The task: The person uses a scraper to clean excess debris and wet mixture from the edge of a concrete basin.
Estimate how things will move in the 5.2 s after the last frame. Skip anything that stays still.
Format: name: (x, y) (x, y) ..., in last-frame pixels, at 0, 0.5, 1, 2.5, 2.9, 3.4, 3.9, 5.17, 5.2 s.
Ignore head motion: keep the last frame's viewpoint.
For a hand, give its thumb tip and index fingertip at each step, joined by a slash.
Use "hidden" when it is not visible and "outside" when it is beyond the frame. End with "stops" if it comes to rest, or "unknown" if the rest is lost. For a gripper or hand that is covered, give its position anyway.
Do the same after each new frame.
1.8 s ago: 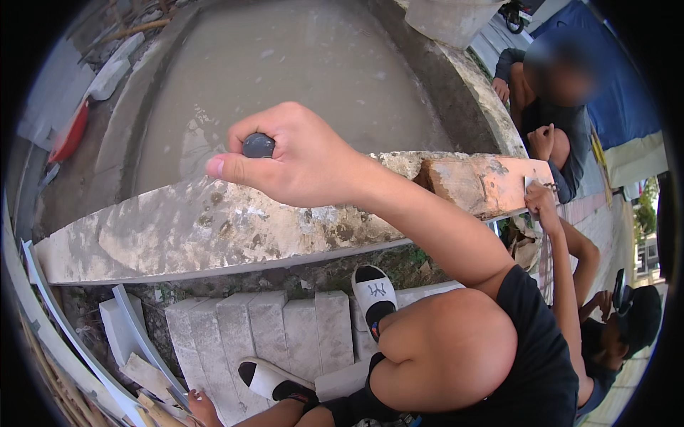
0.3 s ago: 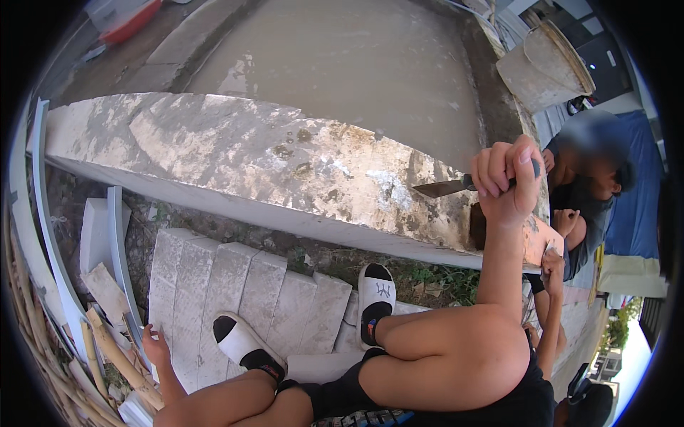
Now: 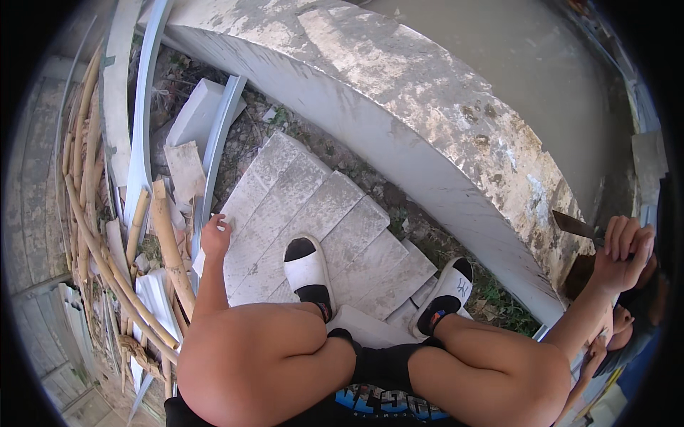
metal scraper with gray and green handle: (594, 232) (594, 232) (610, 240) (617, 253) (639, 256) (636, 197) (601, 201) (634, 182) (630, 177)
white cigarette: (221, 222) (218, 219) (219, 225) (517, 118) (148, 48) hidden hidden hidden hidden
left hand: (229, 225)/(225, 215) (226, 226)/(220, 216) (227, 229)/(219, 219) (487, 155)/(516, 142) (150, 62)/(150, 48) (181, 189)/(181, 193) (192, 212)/(191, 209) (208, 211)/(208, 208) (208, 211)/(208, 208)
right hand: (647, 236)/(632, 251) (644, 234)/(628, 249) (644, 232)/(627, 248) (625, 244)/(611, 258) (660, 255)/(640, 265) (623, 157)/(613, 207) (636, 156)/(614, 189) (645, 150)/(615, 175) (640, 145)/(611, 172)

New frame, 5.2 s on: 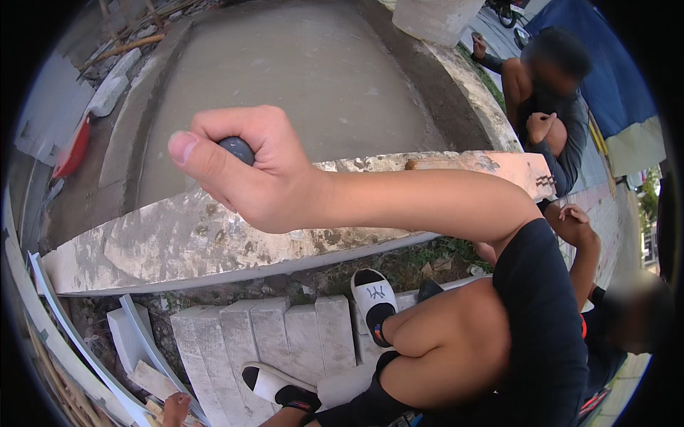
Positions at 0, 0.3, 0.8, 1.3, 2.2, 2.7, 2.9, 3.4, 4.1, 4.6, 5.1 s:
metal scraper with gray and green handle: (235, 154) (259, 167) (253, 186) (247, 194) (247, 199) (256, 188) (241, 187) (257, 170) (244, 188) (249, 201) (293, 181)
left hand: (185, 397)/(184, 395) (188, 397)/(187, 395) (182, 404)/(185, 406) (181, 409)/(183, 411) (183, 409)/(185, 412) (183, 409)/(186, 413) (182, 412)/(184, 415) (184, 411)/(185, 414) (184, 409)/(188, 412) (183, 406)/(186, 409) (162, 388)/(156, 382)
right hand: (179, 150)/(219, 185) (201, 154)/(248, 188) (220, 130)/(249, 177) (240, 120)/(271, 170) (240, 135)/(267, 180) (216, 166)/(261, 184) (202, 201)/(244, 203) (227, 106)/(254, 139) (193, 163)/(229, 183) (206, 151)/(243, 186) (266, 130)/(285, 168)

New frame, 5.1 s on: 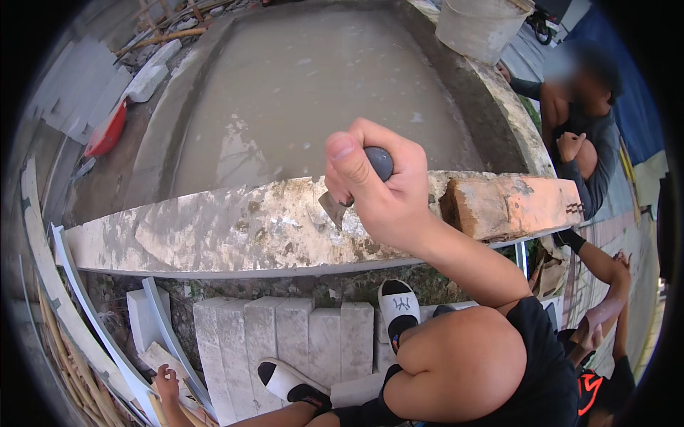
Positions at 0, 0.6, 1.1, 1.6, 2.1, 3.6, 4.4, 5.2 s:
metal scraper with gray and green handle: (351, 192) (343, 178) (339, 177) (332, 176) (324, 180) (320, 177) (309, 203) (324, 195)
white cigarette: (169, 373) (177, 369) (181, 370) (181, 369) (183, 370) stops
left hand: (171, 372)/(167, 365) (182, 368)/(176, 360) (185, 369)/(180, 361) (185, 369)/(180, 361) (185, 370)/(181, 362) (187, 373)/(183, 365) stops
right hand: (331, 142)/(342, 179) (319, 117)/(328, 158) (318, 117)/(327, 159) (317, 115)/(326, 158) (305, 118)/(319, 159) (309, 102)/(320, 148) (284, 161)/(314, 185) (327, 127)/(343, 184)

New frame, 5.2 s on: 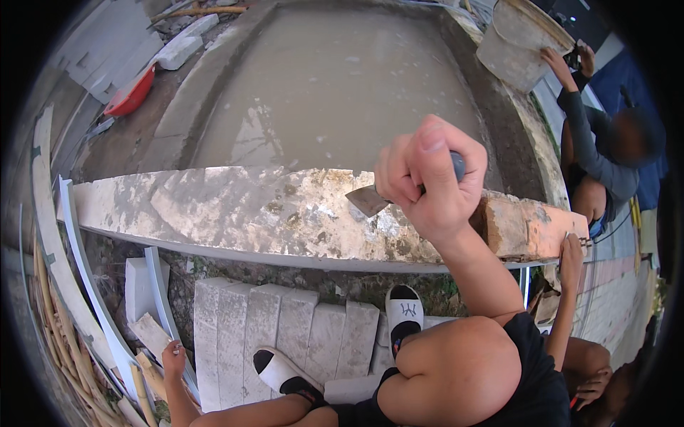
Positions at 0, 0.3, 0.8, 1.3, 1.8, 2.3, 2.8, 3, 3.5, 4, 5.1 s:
metal scraper with gray and green handle: (398, 190) (400, 185) (404, 166) (414, 185) (422, 183) (429, 179) (407, 197) (415, 192) (417, 184) (417, 189) (408, 190)
right hand: (417, 128)/(412, 184) (449, 124)/(436, 180) (371, 143)/(393, 171) (418, 120)/(419, 172) (423, 130)/(423, 174) (434, 122)/(430, 171) (366, 174)/(383, 199) (420, 145)/(421, 187) (430, 130)/(432, 172) (428, 146)/(437, 188) (421, 146)/(425, 183)

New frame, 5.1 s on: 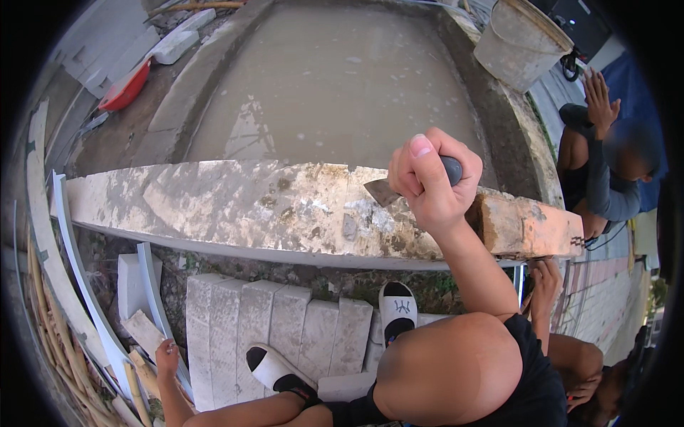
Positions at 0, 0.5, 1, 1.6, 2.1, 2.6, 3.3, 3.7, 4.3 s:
metal scraper with gray and green handle: (408, 185) (412, 188) (421, 175) (418, 171) (417, 175) (408, 178) (404, 169) (432, 187) hidden
white cigarette: (171, 348) (176, 344) (176, 346) (173, 346) (175, 345) (176, 344) (179, 347) (183, 352) (184, 341)
right hand: (421, 141)/(425, 178) (425, 145)/(427, 183) (444, 117)/(444, 161) (423, 113)/(422, 152) (427, 114)/(430, 154) (401, 117)/(406, 156) (389, 105)/(400, 140) (468, 128)/(462, 169) unknown

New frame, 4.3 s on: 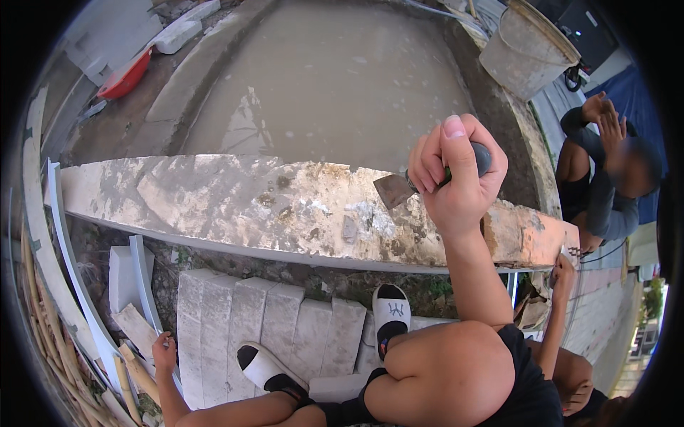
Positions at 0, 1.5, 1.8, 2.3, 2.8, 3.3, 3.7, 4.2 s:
metal scraper with gray and green handle: hidden (410, 174) (419, 173) (403, 178) (405, 180) (393, 176) (401, 178) (399, 183)

